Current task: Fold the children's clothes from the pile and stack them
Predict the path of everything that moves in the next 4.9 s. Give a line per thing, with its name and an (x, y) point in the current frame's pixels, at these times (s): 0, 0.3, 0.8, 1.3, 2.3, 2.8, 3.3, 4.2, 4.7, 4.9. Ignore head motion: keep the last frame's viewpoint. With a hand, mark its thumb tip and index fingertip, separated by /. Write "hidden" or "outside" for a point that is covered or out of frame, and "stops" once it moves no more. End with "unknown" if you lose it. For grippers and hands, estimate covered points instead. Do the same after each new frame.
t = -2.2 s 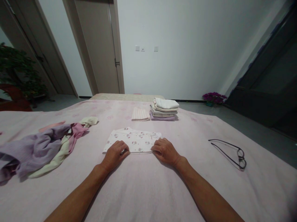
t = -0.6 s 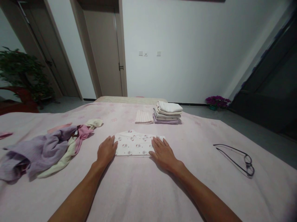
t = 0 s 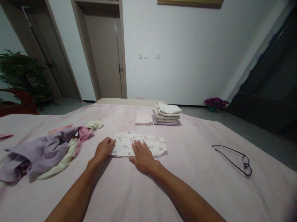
white patterned children's garment: (137, 144) (141, 144) (151, 140) (151, 143) (152, 143) (142, 128) (144, 116) stops
left hand: (115, 140)/(113, 145) (126, 133)/(124, 136) (150, 139)/(150, 135) (153, 147)/(152, 138) (153, 150)/(152, 138) (114, 142)/(112, 135) (113, 142)/(112, 136) (113, 143)/(115, 136) (101, 138)/(102, 132) (81, 135)/(78, 129)
right hand: (129, 158)/(132, 145) (136, 144)/(133, 141) (153, 138)/(151, 136) (157, 141)/(159, 133) unknown

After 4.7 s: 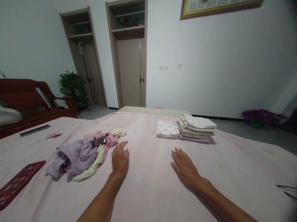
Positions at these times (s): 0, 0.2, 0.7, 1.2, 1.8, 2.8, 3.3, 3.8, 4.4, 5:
lilac ribbed pants: (77, 155) (77, 155) (74, 153) (96, 161) (125, 172) (150, 180) (152, 175) (167, 173) (172, 173) (177, 162)
pink and cream top: (106, 147) (106, 147) (106, 147) (106, 147) (106, 147) (106, 147) (113, 145) (98, 150) stops
left hand: (125, 149)/(127, 142) (109, 143)/(107, 137) (86, 147)/(74, 142) unknown
right hand: (174, 163)/(172, 152) (181, 174)/(180, 162) (183, 175)/(180, 164) (184, 175)/(181, 165) (188, 170)/(184, 160) (226, 168)/(220, 162) (184, 154)/(184, 151) (214, 164)/(212, 162) (212, 155)/(211, 159) (217, 154)/(214, 158)

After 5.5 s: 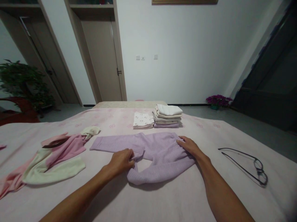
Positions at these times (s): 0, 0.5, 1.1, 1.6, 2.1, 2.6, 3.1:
lilac ribbed pants: (153, 152) (152, 157) (154, 156) (157, 154) (156, 157) (156, 160) (155, 162)
left hand: (132, 162)/(133, 159) (94, 178)/(88, 182) (97, 140)/(94, 139) (100, 133)/(98, 135) (108, 177)/(102, 180) (94, 195)/(87, 194) (140, 195)/(146, 171)
right hand: (177, 140)/(177, 137) (178, 141)/(177, 137) (174, 134)/(176, 140) (179, 131)/(181, 136) unknown

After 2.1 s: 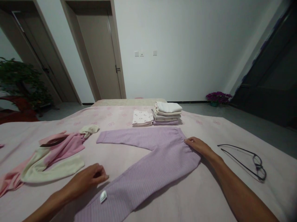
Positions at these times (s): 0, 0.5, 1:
left hand: (107, 175)/(101, 178) (93, 192)/(87, 191) (139, 192)/(145, 168)

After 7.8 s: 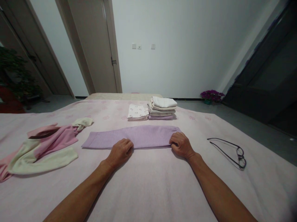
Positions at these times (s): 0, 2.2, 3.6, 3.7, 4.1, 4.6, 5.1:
left hand: (130, 148)/(132, 149) (86, 137)/(87, 137) unknown
right hand: (175, 145)/(171, 145) (159, 143)/(157, 135) (159, 143)/(156, 135) (159, 143)/(156, 135) (160, 143)/(157, 136) (178, 130)/(180, 132) (175, 134)/(177, 132)

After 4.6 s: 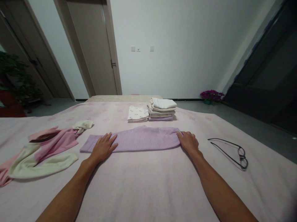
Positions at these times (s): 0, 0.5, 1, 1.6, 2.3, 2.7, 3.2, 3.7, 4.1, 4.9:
left hand: (116, 144)/(116, 136) (116, 144)/(116, 136) (116, 144)/(116, 136) (116, 140)/(117, 136) (143, 125)/(142, 123) (147, 127)/(148, 124) (145, 127)/(145, 126) (138, 141)/(139, 132) (113, 137)/(115, 131) (109, 140)/(108, 133)
right hand: (178, 131)/(180, 133) (175, 135)/(178, 133) (177, 133)/(181, 132) (161, 139)/(163, 131) (164, 138)/(162, 133) (163, 138)/(162, 133) (163, 138)/(167, 131) (163, 138)/(167, 131) (163, 138)/(167, 131) (151, 152)/(146, 141)

